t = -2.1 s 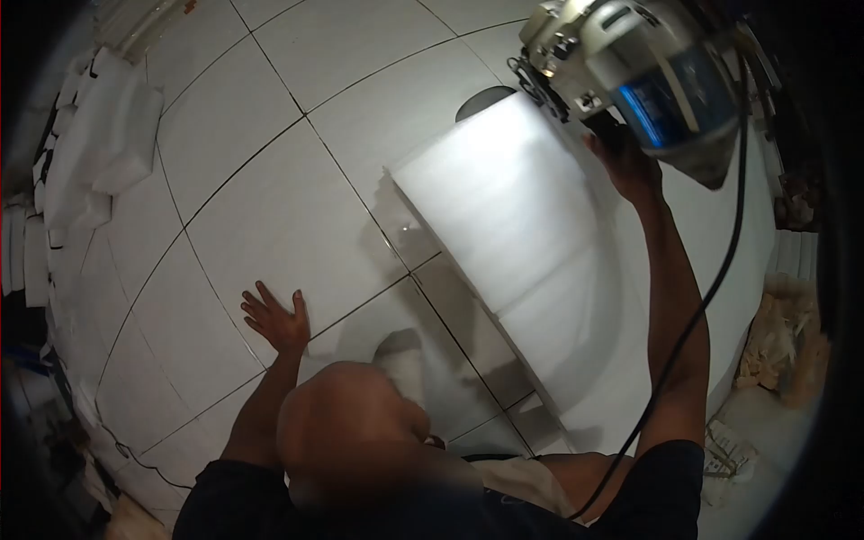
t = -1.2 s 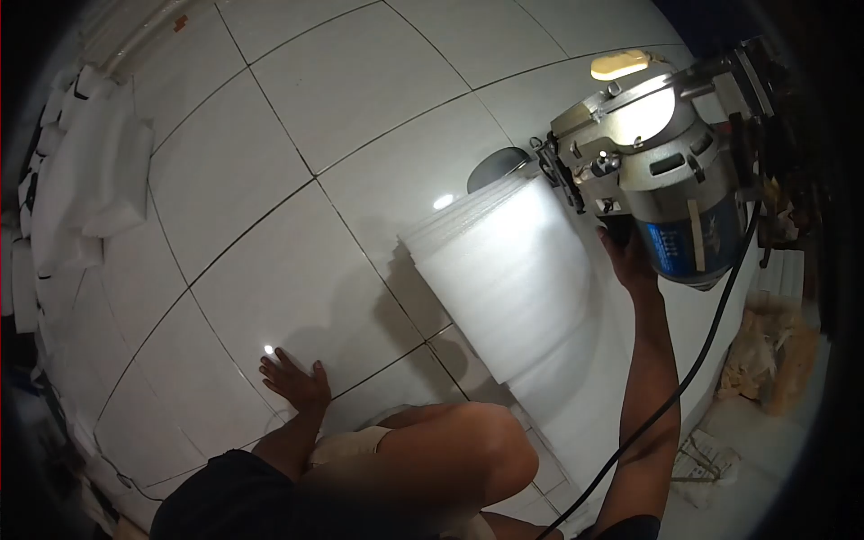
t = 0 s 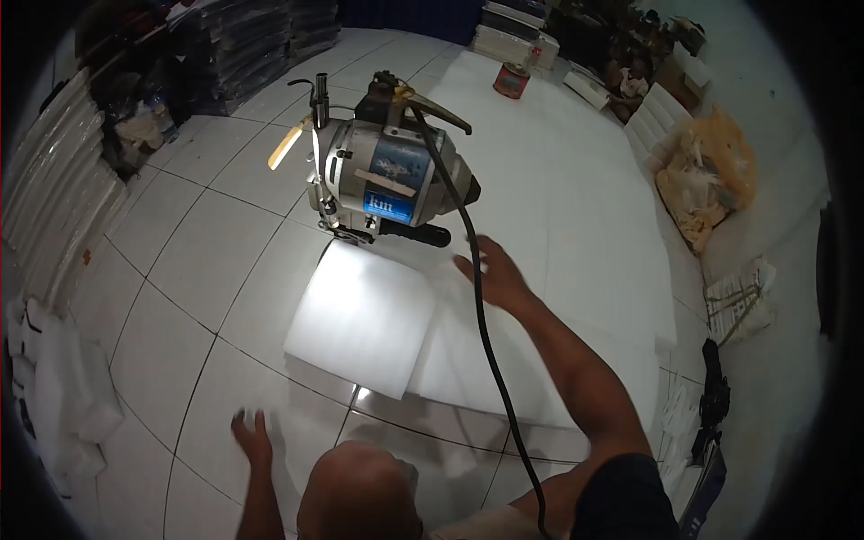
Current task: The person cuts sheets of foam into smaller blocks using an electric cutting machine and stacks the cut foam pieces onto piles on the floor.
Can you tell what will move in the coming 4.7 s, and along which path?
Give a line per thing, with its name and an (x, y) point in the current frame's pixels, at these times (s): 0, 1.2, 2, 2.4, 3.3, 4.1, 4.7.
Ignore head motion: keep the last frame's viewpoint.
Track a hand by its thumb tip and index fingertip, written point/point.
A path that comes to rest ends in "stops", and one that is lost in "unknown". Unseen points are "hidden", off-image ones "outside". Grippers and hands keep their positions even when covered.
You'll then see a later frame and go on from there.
black power cord: (486, 344) (596, 298) (504, 372) stops
white foam block: (362, 317) (370, 324) (376, 321) (341, 336) (329, 398) (714, 421) outside
left hand: (259, 415)/(241, 410) (307, 322)/(304, 325) (312, 322)/(310, 331) (283, 353)/(291, 356) (295, 421)/(284, 398) (671, 281)/(669, 249) (614, 408)/(629, 386)
right hand: (454, 262)/(471, 241) (603, 329)/(619, 333) (374, 380)/(386, 348) (384, 417)/(396, 380) (342, 468)/(336, 377) (709, 495)/(709, 474) outside

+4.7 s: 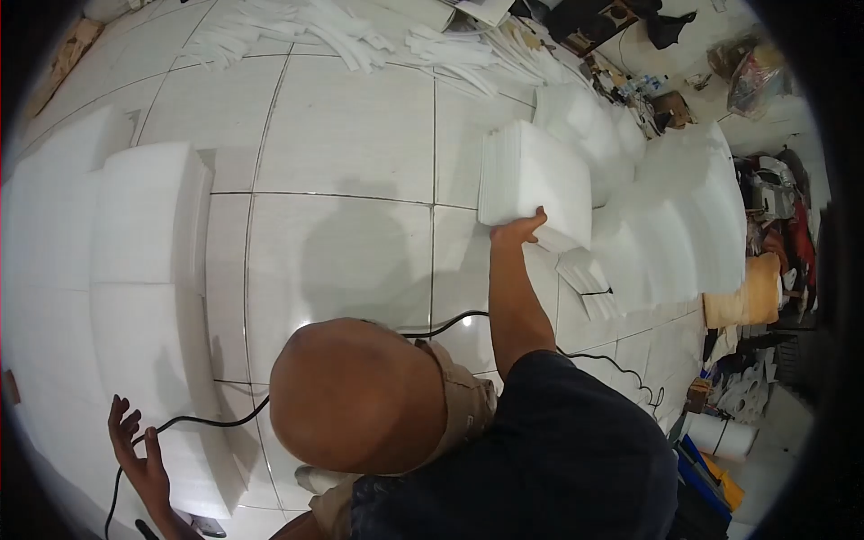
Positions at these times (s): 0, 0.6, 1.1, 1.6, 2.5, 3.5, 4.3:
white foam block: (151, 213) (151, 213) (151, 213) (139, 204) (233, 124) (273, 205) (260, 179)
left hand: (146, 430)/(116, 398) (154, 449)/(125, 419) outside outside (117, 434)/(89, 405) (242, 253)/(258, 248) (277, 239)/(238, 242)
right hand: (540, 207)/(535, 239) (546, 196)/(534, 237) (270, 233)/(281, 200) (168, 175)/(204, 180) (294, 103)/(292, 106) (380, 126)/(374, 128) (324, 187)/(321, 178)

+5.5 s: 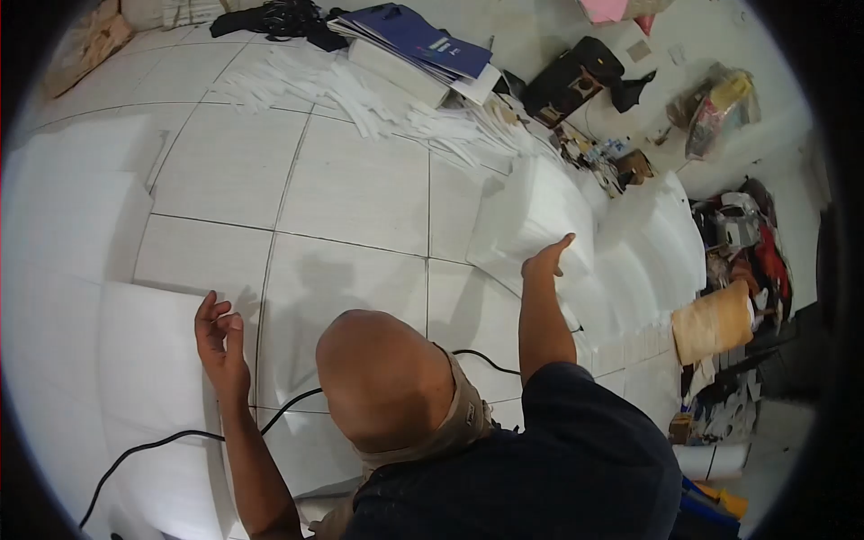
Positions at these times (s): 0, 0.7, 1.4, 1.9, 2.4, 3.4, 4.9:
white foam block: (155, 358) (155, 345) (154, 345) (258, 243) (287, 285) (267, 265) (590, 197)
left hand: (237, 318)/(217, 292) (155, 385)/(130, 387) (149, 400)/(125, 395) (144, 341)/(118, 338) (207, 322)/(236, 320) (256, 315)/(258, 308) (179, 327)/(157, 311)
right hand: (569, 236)/(558, 282) (206, 348)/(216, 338) (185, 362)/(190, 335) (323, 240)/(304, 247) (338, 255)/(327, 260) (350, 257)/(350, 264) (618, 214)/(602, 264)

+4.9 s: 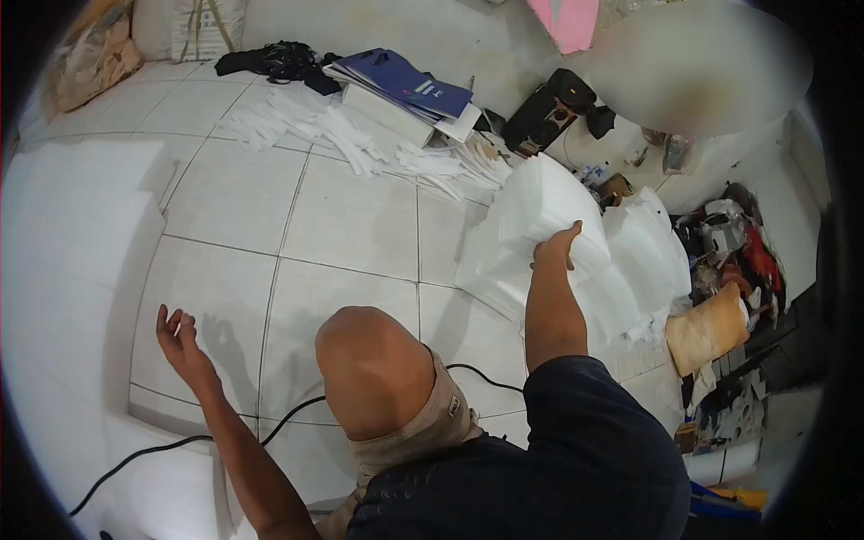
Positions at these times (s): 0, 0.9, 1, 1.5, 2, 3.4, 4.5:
white foam block: (551, 209) hidden hidden hidden hidden hidden (552, 280)
white foam block: (169, 479) (169, 479) (169, 479) (157, 475) (158, 490) (172, 471) (574, 198)
left hand: (185, 317)/(166, 305) (146, 522)/(129, 510) outside (165, 529)/(173, 524) (171, 534)/(175, 520) (198, 528)/(202, 515) (203, 522)/(194, 515)
right hand: (580, 222)/(572, 272) (152, 348)/(143, 318) (173, 415)/(149, 379) (139, 448)/(151, 422) (153, 477)/(143, 426) (177, 445)/(160, 403) (616, 197)/(606, 259)

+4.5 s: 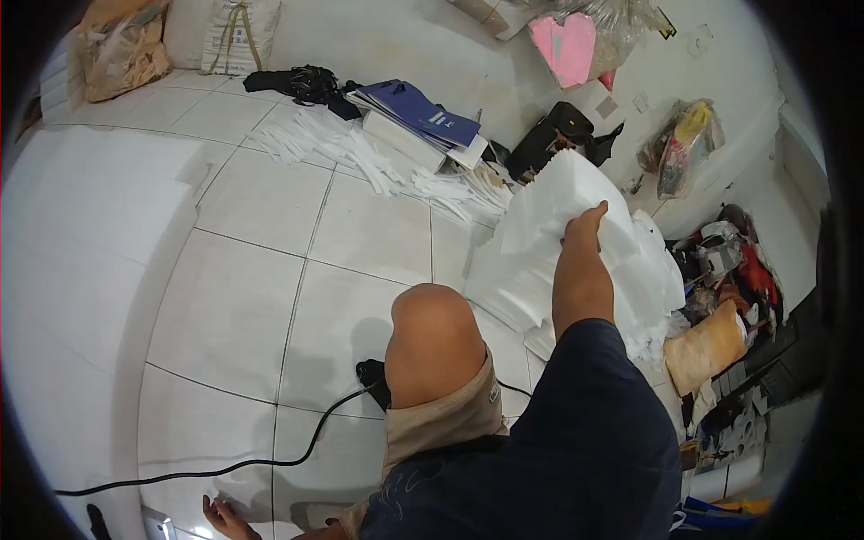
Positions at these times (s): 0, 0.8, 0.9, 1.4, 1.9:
left hand: (219, 502)/(208, 496) (218, 532)/(209, 529) outside outside outside
right hand: (603, 203)/(597, 257) (341, 252)/(339, 229) (294, 304)/(284, 276) outside/(133, 536) unknown

